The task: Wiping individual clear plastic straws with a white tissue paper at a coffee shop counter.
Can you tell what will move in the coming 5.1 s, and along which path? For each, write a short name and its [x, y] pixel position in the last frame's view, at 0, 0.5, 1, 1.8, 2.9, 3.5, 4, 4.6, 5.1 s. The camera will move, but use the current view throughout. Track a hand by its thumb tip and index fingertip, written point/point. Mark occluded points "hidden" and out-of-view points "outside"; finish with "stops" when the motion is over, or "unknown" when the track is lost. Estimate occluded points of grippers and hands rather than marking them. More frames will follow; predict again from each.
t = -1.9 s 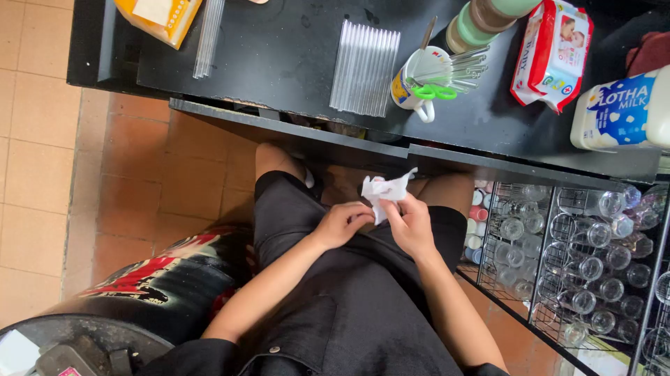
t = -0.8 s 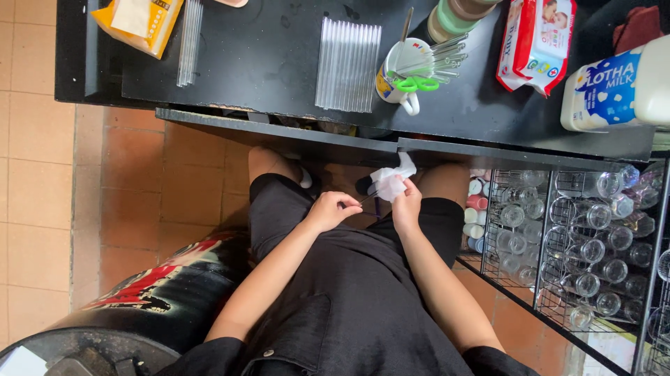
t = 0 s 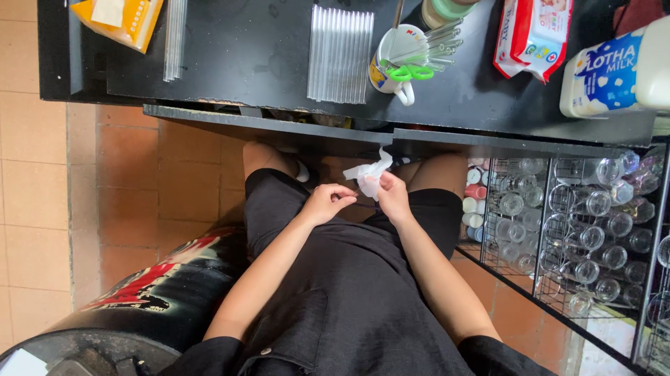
white tissue paper: [370, 174] [393, 169] [373, 176] [396, 169] [413, 165] [406, 159] [376, 175] [350, 212] [351, 202]
clear plastic straw: [361, 190] [371, 182] [363, 189] [374, 184] [384, 183] [373, 180] [358, 185] [336, 191] [340, 199]
left hand: [354, 201]/[354, 194] [354, 200]/[356, 195] [356, 199]/[357, 194] [359, 203]/[362, 196] [364, 202]/[368, 194] [355, 194]/[361, 197] [360, 204]/[363, 204] [325, 174]/[329, 165] [345, 194]/[347, 185]
right hand: [369, 179]/[365, 173] [395, 166]/[389, 162] [370, 180]/[364, 177] [392, 168]/[390, 161] [412, 165]/[408, 160] [399, 163]/[396, 158] [367, 191]/[362, 191] [352, 209]/[340, 211] [349, 212]/[345, 211]

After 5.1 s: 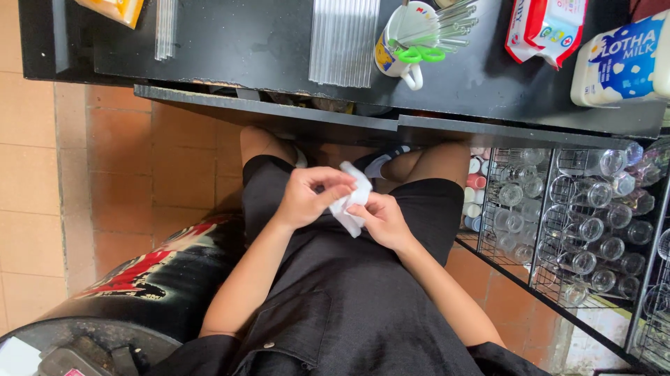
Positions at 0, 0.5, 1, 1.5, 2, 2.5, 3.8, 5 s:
white tissue paper: [352, 198] [352, 199] [350, 198] [365, 200] [364, 202] [362, 205] [376, 207] [372, 191]
clear plastic straw: [341, 195] [332, 184] [339, 182] [208, 96] [178, 41] [177, 11] [162, 15] hidden
clear plastic straw: hidden hidden hidden hidden hidden [306, 32] [306, 32] [329, 130]
left hand: [347, 191]/[350, 182] [314, 169]/[316, 162] [330, 177]/[333, 170] [204, 112]/[198, 103] [187, 80]/[184, 78] [174, 52]/[171, 52] [310, 51]/[296, 57] [325, 138]/[330, 140]
right hand: [350, 209]/[345, 207] [352, 207]/[349, 207] [353, 204]/[348, 206] [371, 194]/[361, 197] [368, 196]/[357, 199] [368, 198]/[357, 204] [400, 198]/[370, 196] [400, 187]/[369, 176]

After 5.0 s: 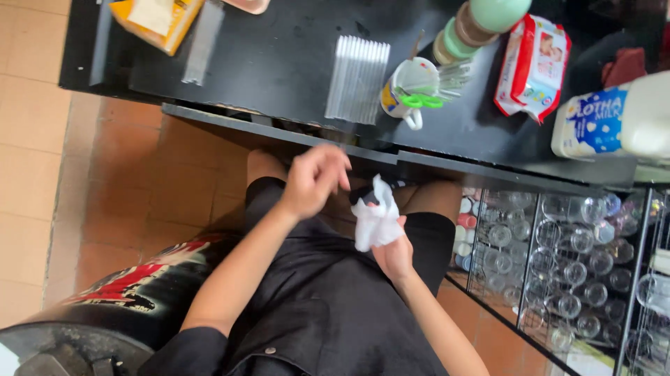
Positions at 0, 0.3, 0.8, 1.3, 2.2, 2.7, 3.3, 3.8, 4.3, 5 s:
white tissue paper: [375, 217] [371, 203] [386, 202] [384, 202] [376, 204] [396, 199] [380, 200] [399, 196] [368, 203] [372, 201]
clear plastic straw: [344, 157] [391, 198] [373, 218] [368, 209] [372, 202] [377, 201] [375, 202] [376, 204] [377, 197] [375, 195]
left hand: [340, 164]/[345, 166] [364, 228]/[366, 225] [363, 229]/[364, 228] [356, 218]/[353, 217] [352, 214]/[356, 206] [352, 213]/[355, 206] [350, 210]/[353, 207] [354, 218]/[355, 213] [352, 212]/[355, 210] [355, 221]/[355, 216]
right hand: [402, 215]/[373, 203] [381, 212]/[363, 193] [389, 198]/[382, 199] [382, 198]/[378, 188] [369, 204]/[366, 198] [400, 191]/[390, 188] [371, 202]/[368, 197] [407, 191]/[395, 189] [361, 206]/[357, 199] [367, 204]/[361, 197]

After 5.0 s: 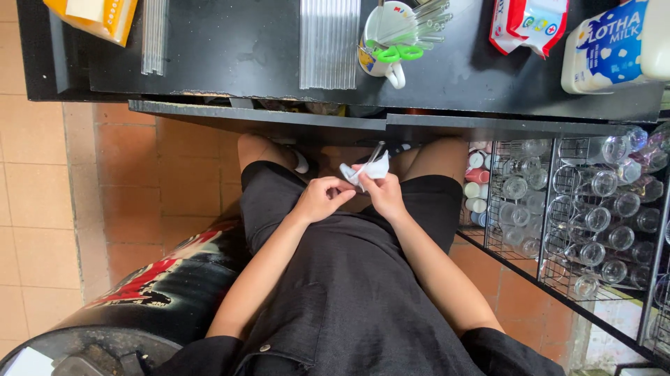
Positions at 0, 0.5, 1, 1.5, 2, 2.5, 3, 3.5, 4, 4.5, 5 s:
white tissue paper: [366, 171] [347, 205] [346, 209] [344, 215] [345, 214] [350, 218] [338, 197] [349, 200] [350, 214] [353, 225] [346, 219]
clear plastic straw: [368, 164] [333, 188] [331, 196] [319, 191] [325, 193] [328, 186] [329, 188] [332, 191] [334, 189] [319, 186] [338, 197]
left hand: [351, 194]/[351, 189] [323, 172]/[329, 161] [322, 184]/[311, 175] [307, 168]/[295, 163] [318, 180]/[307, 174] [316, 175]/[315, 165] [326, 191]/[320, 178] [321, 187]/[317, 177] [324, 182]/[322, 173] [299, 171]/[297, 162] [339, 198]/[338, 189]
right hand: [362, 175]/[355, 168] [342, 203]/[327, 199] [340, 211]/[330, 207] [338, 208]/[321, 204] [338, 212]/[328, 205] [344, 201]/[332, 204] [338, 205]/[330, 176] [347, 208]/[337, 200] [350, 210]/[335, 199] [348, 216]/[332, 217] [348, 211]/[338, 208]

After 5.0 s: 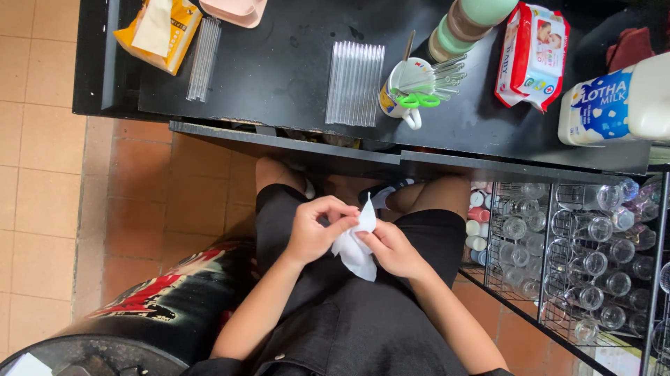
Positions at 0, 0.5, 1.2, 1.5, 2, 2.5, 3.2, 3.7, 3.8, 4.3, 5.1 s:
white tissue paper: [357, 242] [359, 242] [361, 234] [358, 235] [357, 238] [362, 231] [364, 225] [358, 237] [356, 235] [377, 211] [396, 193]
clear plastic straw: [352, 220] [331, 209] [346, 217] [349, 217] [339, 209] [344, 216] [336, 211] [330, 208] [337, 213] [366, 237] [379, 209]
left hand: [354, 221]/[354, 213] [316, 196]/[313, 189] [338, 212]/[335, 202] [343, 215]/[342, 206] [325, 201]/[327, 192] [333, 209]/[329, 200] [357, 223]/[356, 214] [311, 195]/[309, 186] [323, 202]/[321, 195] [340, 200]/[346, 195] [365, 224]/[368, 221]
right hand: [360, 235]/[350, 232] [353, 236]/[340, 231] [361, 234]/[349, 226] [360, 229]/[353, 224] [361, 232]/[348, 217] [361, 233]/[349, 226] [360, 228]/[356, 224] [357, 232]/[345, 231] [354, 234]/[342, 227] [397, 197]/[377, 193] [403, 194]/[399, 185]

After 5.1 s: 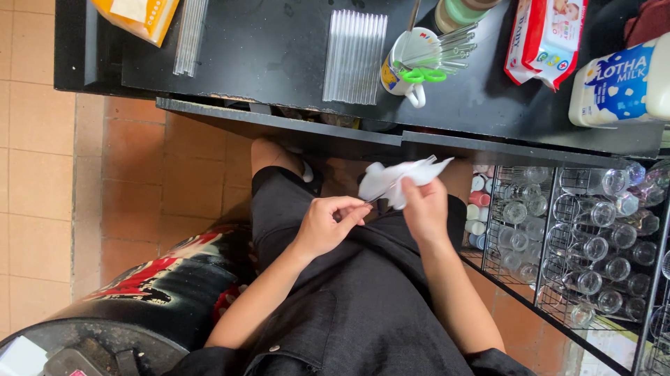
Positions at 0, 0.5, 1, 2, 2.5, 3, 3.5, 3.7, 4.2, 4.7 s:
white tissue paper: [398, 179] [418, 173] [390, 182] [389, 188] [361, 217] [359, 227] [362, 220] [359, 219] stops
clear plastic straw: [380, 195] [382, 191] [400, 178] [404, 183] [341, 195] [338, 199] [338, 197] [345, 208] [328, 192] [341, 201]
left hand: [365, 211]/[369, 207] [355, 206]/[363, 200] [360, 205]/[366, 200] [363, 214]/[367, 209] [326, 186]/[334, 166] [323, 188]/[327, 174] [319, 185]/[317, 178] [346, 209]/[345, 202] [310, 180]/[306, 174] [335, 201]/[333, 195]
right hand: [405, 180]/[401, 170] [425, 174]/[419, 164] [388, 189]/[383, 183] [383, 200]/[377, 188] [359, 214]/[342, 213] [354, 227]/[345, 224] [359, 216]/[350, 217] [358, 215]/[352, 218] [360, 214]/[346, 213] [355, 216]/[344, 213]

